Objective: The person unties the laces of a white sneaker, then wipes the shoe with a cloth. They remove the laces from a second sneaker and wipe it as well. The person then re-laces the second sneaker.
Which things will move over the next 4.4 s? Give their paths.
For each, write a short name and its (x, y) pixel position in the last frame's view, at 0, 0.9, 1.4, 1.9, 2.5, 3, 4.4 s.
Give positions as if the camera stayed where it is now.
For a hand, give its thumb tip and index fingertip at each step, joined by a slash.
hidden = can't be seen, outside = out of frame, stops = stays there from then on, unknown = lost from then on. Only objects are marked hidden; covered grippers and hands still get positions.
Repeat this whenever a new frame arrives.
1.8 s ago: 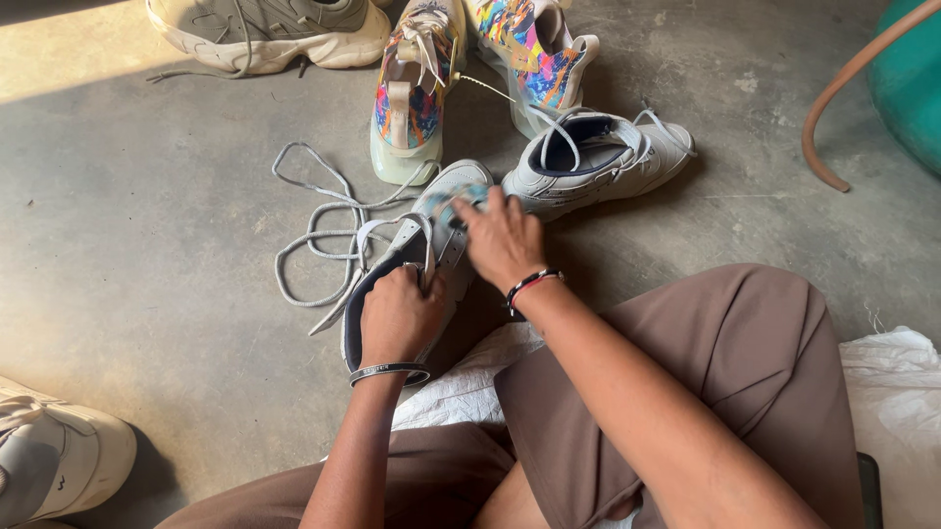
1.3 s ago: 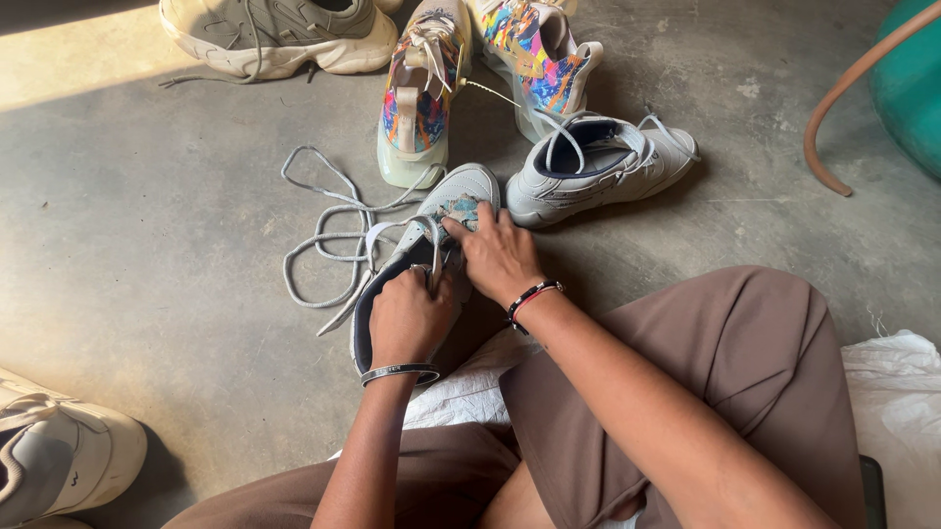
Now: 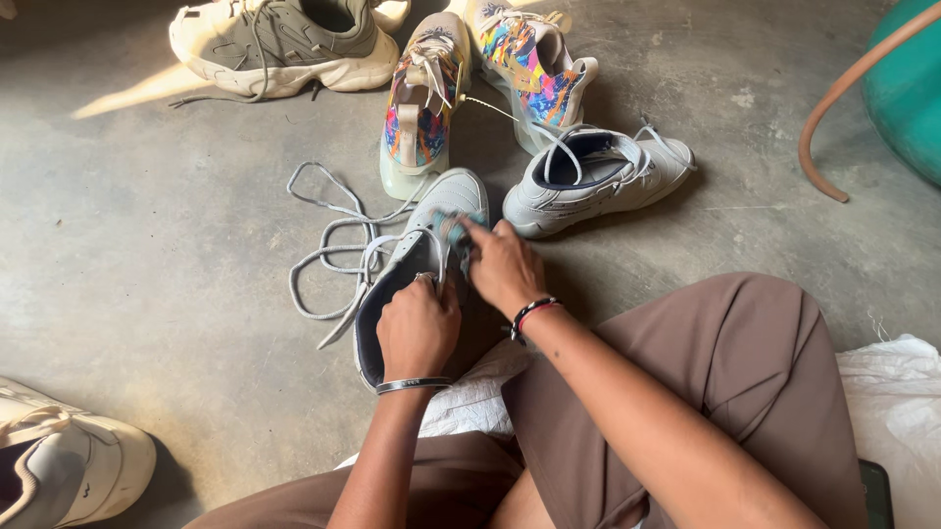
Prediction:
unlaced white sneaker with navy lining: (421, 262) (212, 294) (187, 314) (184, 300) (210, 300) (259, 302) (259, 302)
blue-grey patterned cloth: (453, 228) (463, 245) (469, 283) (499, 267) stops
loose grey-white shoelace: (335, 240) (335, 240) (335, 240) (331, 246) (361, 248) (418, 257) (348, 252)
left hand: (446, 280)/(433, 299) (245, 303)/(229, 314) (219, 314)/(212, 339) (219, 307)/(216, 331) (275, 296)/(268, 325) (417, 277)/(396, 231) (79, 369)/(96, 337)
right hand: (475, 254)/(460, 220) (470, 217)/(460, 198) (500, 290)/(483, 272) (373, 287)/(359, 277) (419, 229)/(420, 222) (457, 266)/(439, 259) (453, 215)/(434, 213)

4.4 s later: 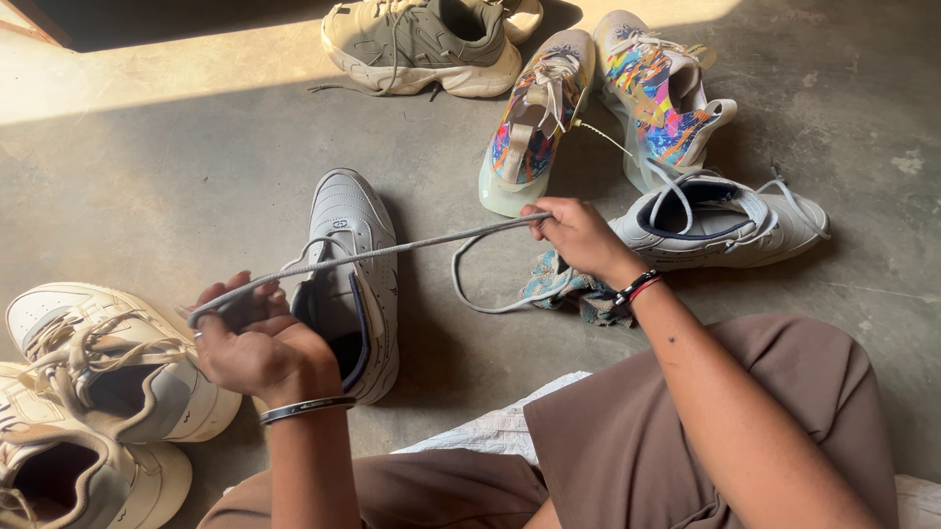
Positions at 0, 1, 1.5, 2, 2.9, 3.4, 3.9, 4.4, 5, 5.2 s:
loose grey-white shoelace: (434, 242) (474, 242) (459, 210) (486, 306) (501, 306) (472, 260) (432, 208) (526, 249) (490, 231) (534, 213)
left hand: (206, 301)/(222, 278) (421, 248)/(432, 258) (399, 250)/(414, 247) (468, 269)/(480, 260) (444, 249)/(483, 245) (397, 190)/(441, 180) (239, 161)/(269, 154) (542, 282)/(507, 260) (451, 264)/(472, 279) (469, 269)/(464, 267)
right hand: (539, 220)/(521, 215) (521, 243)/(517, 265) (541, 198)/(528, 208) (492, 301)/(482, 295) (493, 276)/(461, 235) (488, 264)/(479, 206) (501, 218)/(504, 245) (551, 172)/(543, 175) (529, 187)/(512, 224) (482, 238)/(482, 265)

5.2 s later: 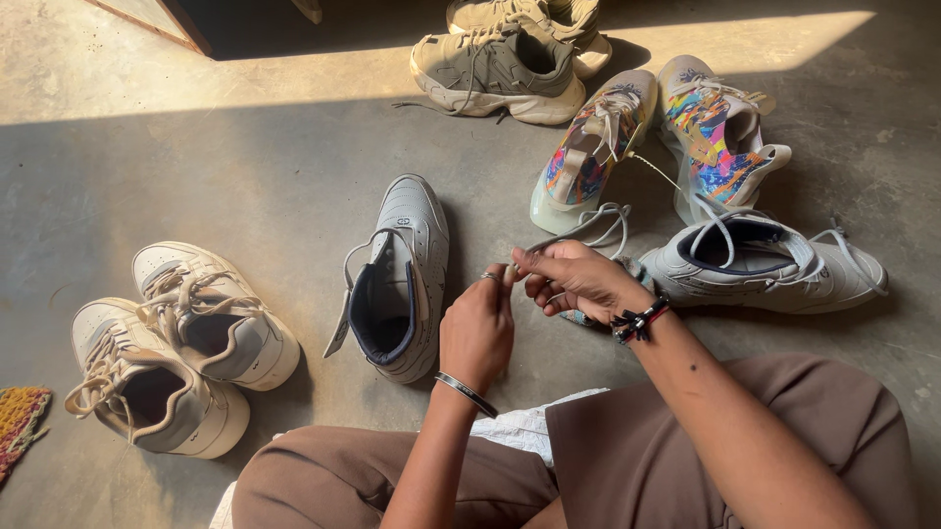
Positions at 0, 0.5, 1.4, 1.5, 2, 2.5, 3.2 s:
loose grey-white shoelace: (573, 231) (546, 244) (528, 255) (526, 252) (521, 255) (564, 251) (563, 243)
left hand: (508, 277)/(505, 275) (484, 306)/(497, 318) (442, 258)/(450, 240) (450, 252)/(460, 237) (434, 227)/(448, 222) (498, 292)/(491, 277) (506, 298)/(494, 295)
right hand: (524, 251)/(523, 276) (601, 192)/(590, 202) (515, 286)/(502, 292) (517, 294)/(499, 292) (568, 222)/(558, 231) (646, 182)/(633, 188) (624, 193)/(614, 200)

